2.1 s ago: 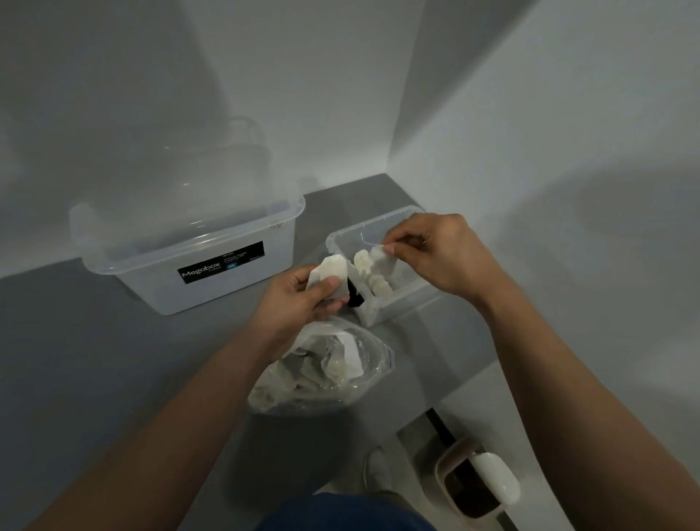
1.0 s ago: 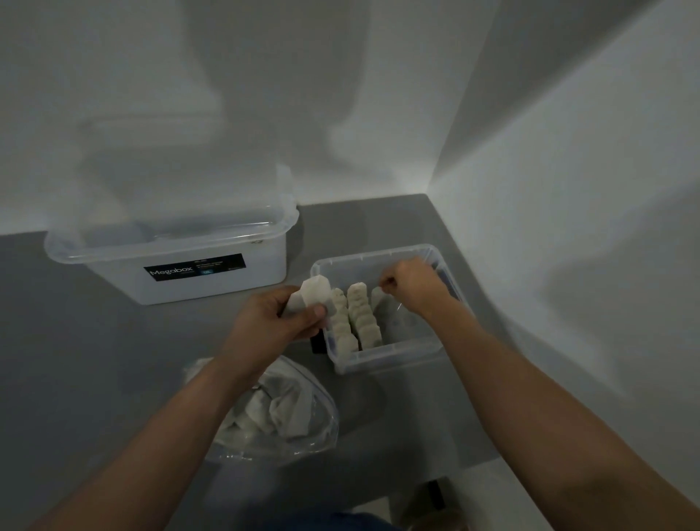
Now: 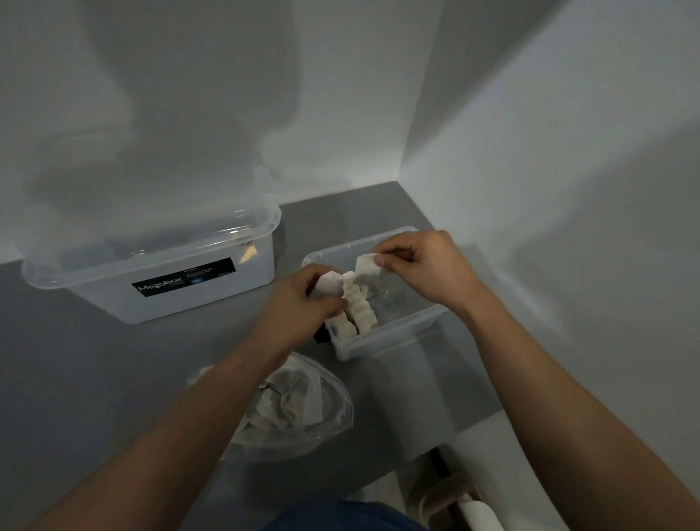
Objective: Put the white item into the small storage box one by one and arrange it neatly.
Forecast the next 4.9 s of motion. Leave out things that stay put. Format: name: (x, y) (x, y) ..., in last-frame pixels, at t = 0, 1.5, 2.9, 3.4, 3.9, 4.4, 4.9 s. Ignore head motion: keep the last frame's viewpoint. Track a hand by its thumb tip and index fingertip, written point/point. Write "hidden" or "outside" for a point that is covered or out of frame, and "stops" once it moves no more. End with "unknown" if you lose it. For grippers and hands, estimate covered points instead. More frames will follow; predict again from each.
white tea bag: (329, 285) (384, 262) (375, 286) stops
left hand: (344, 301)/(345, 280) (375, 334)/(317, 263) (335, 336)/(321, 289) (251, 420)/(254, 415) (270, 422)/(281, 405) (271, 419)/(277, 395) (267, 421)/(282, 382)
right hand: (379, 258)/(375, 255) (395, 255)/(390, 253) (389, 298)/(392, 287) (298, 415)/(307, 416) (303, 428)/(303, 418) (295, 417)/(309, 402) (289, 408)/(294, 395)

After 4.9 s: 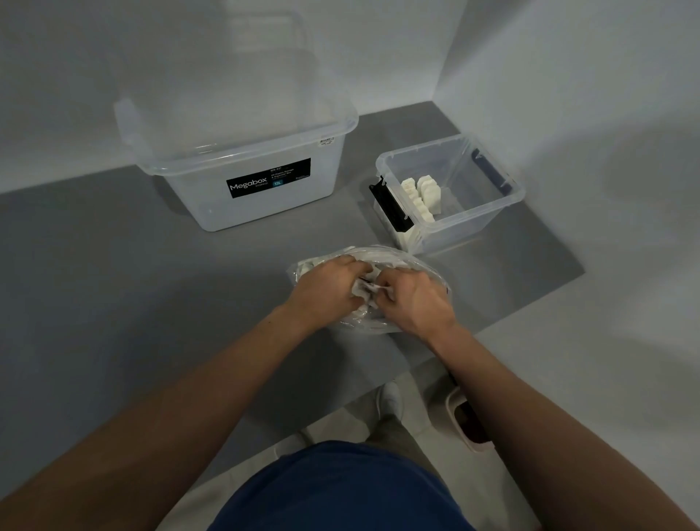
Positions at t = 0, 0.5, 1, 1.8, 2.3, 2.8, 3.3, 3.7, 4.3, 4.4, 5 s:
white tea bag: (364, 287) (371, 271) (372, 256) (405, 251) (445, 205) (452, 207) (437, 201) stops
white tea bag: hidden (357, 265) (350, 256) (381, 258) (402, 224) (404, 200) (416, 193) (425, 166) (462, 155) (469, 151) (480, 153)
left hand: (360, 301)/(367, 271) (363, 275)/(364, 270) (359, 264)/(365, 259) (398, 270)/(399, 262) (412, 235)/(412, 225) (409, 212)/(408, 199) (423, 206)/(418, 195) (432, 180)/(423, 175) (468, 172)/(456, 149) (463, 178)/(463, 163) (453, 224)/(410, 165)
right hand: (380, 288)/(379, 281) (386, 265)/(380, 255) (379, 273)/(380, 250) (403, 251)/(398, 238) (460, 194)/(456, 193) (457, 194)/(454, 198) (437, 190)/(434, 192) (453, 143)/(442, 151) (469, 173)/(468, 173) (471, 170)/(470, 169) (493, 142)/(487, 142)

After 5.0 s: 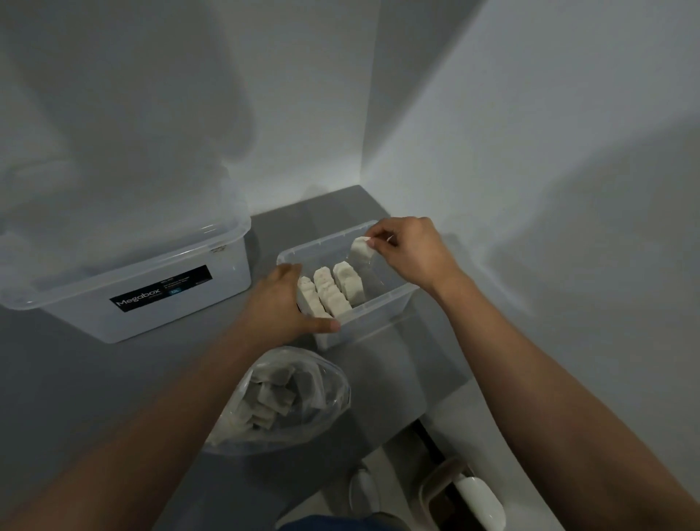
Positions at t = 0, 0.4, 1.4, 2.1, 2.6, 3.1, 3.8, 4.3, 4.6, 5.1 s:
white tea bag: (362, 251) (357, 295) (349, 293) stops
white tea bag: hidden hidden hidden hidden (264, 381) (258, 378) (226, 367) (225, 367) (222, 368) (222, 373)
left hand: (339, 325)/(301, 265) (336, 324)/(296, 269) (246, 382)/(249, 374) (244, 416)/(248, 371) (259, 408)/(262, 371) (254, 382)/(255, 381) (232, 387)/(235, 362) (221, 356)/(236, 356) (217, 357)/(233, 356) (218, 362)/(235, 359)
right hand: (372, 240)/(368, 239) (361, 286)/(359, 286) (276, 373)/(268, 371) (264, 409)/(272, 375) (275, 391)/(275, 378) (267, 383)/(267, 367) (277, 401)/(277, 387) (282, 408)/(274, 405) (287, 413)/(277, 406) (288, 414)/(284, 413)

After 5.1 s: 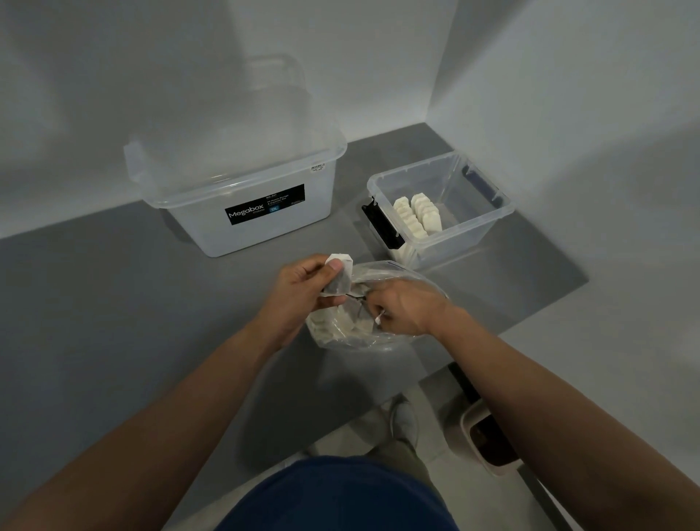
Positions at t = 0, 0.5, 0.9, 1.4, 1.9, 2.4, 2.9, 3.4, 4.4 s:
white tea bag: (339, 274) (350, 257) (385, 221) (387, 209) (394, 208) (409, 205) (440, 176) (438, 230) (439, 236)
white tea bag: (378, 317) (390, 258) (472, 171) (442, 221) (438, 228) stops
left hand: (336, 263)/(349, 263) (347, 247)/(358, 248) (384, 206)/(396, 208) (391, 193)/(399, 195) (403, 195)/(412, 196) (423, 205)/(426, 201) (441, 216)/(418, 189) (434, 237)/(393, 199) (436, 234)/(394, 195)
right hand: (383, 322)/(381, 319) (397, 250)/(393, 243) (482, 162)/(484, 157) (448, 219)/(444, 210) (445, 225)/(440, 218) (437, 183)/(430, 177) (456, 164)/(450, 164) (446, 224)/(440, 221) (446, 229)/(442, 228)

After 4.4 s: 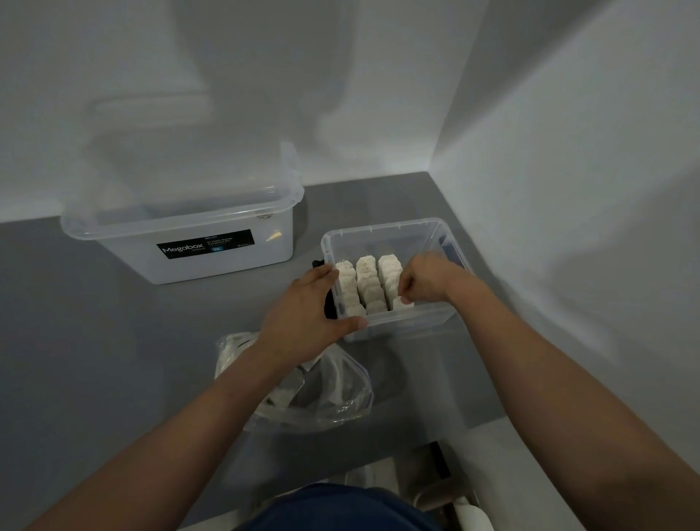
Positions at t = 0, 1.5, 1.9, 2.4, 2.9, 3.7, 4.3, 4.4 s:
white tea bag: hidden hidden (240, 384) (252, 363) (234, 349) (228, 343) (241, 337) (245, 334)
white tea bag: hidden hidden hidden hidden (264, 388) (269, 364) (256, 319) (260, 313)
left hand: (368, 317)/(339, 260) (244, 408)/(262, 356) (239, 407)/(250, 349) (236, 359)/(244, 348) (226, 339)/(225, 344) (219, 330)/(216, 335) (236, 315)/(249, 318) (239, 311)/(253, 316)
right hand: (405, 301)/(402, 297) (266, 400)/(279, 371) (254, 383)/(255, 377) (257, 377)/(266, 368) (251, 395)/(270, 386) (284, 371)/(279, 352) (260, 340)/(265, 331) (263, 338)/(269, 332)

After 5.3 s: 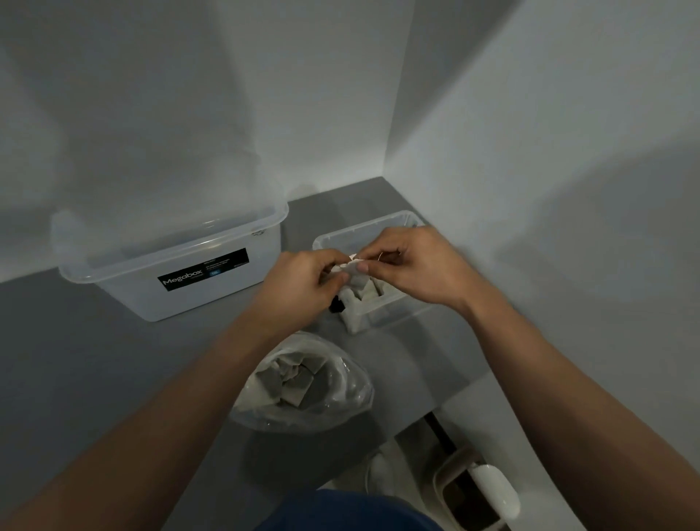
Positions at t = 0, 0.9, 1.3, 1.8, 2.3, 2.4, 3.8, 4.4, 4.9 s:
white tea bag: (340, 270) (362, 264) (360, 267) (359, 266) (408, 248) (410, 251) (399, 259) stops
white tea bag: (357, 273) (395, 252) (393, 258) (393, 253) hidden hidden (390, 252) stops
left hand: (345, 271)/(353, 260) (356, 263)/(359, 258) (354, 265)/(356, 262) (351, 264)/(356, 261) (401, 245)/(400, 242) (404, 249)/(401, 247) (277, 351)/(281, 344) (271, 378)/(272, 378) (297, 386)/(292, 354)
right hand: (361, 264)/(356, 259) (398, 240)/(397, 240) (405, 240)/(400, 242) (406, 235)/(404, 239) (431, 233)/(433, 239) (430, 231)/(432, 242) (326, 350)/(319, 350) (314, 375)/(321, 368) (319, 365)/(315, 367)

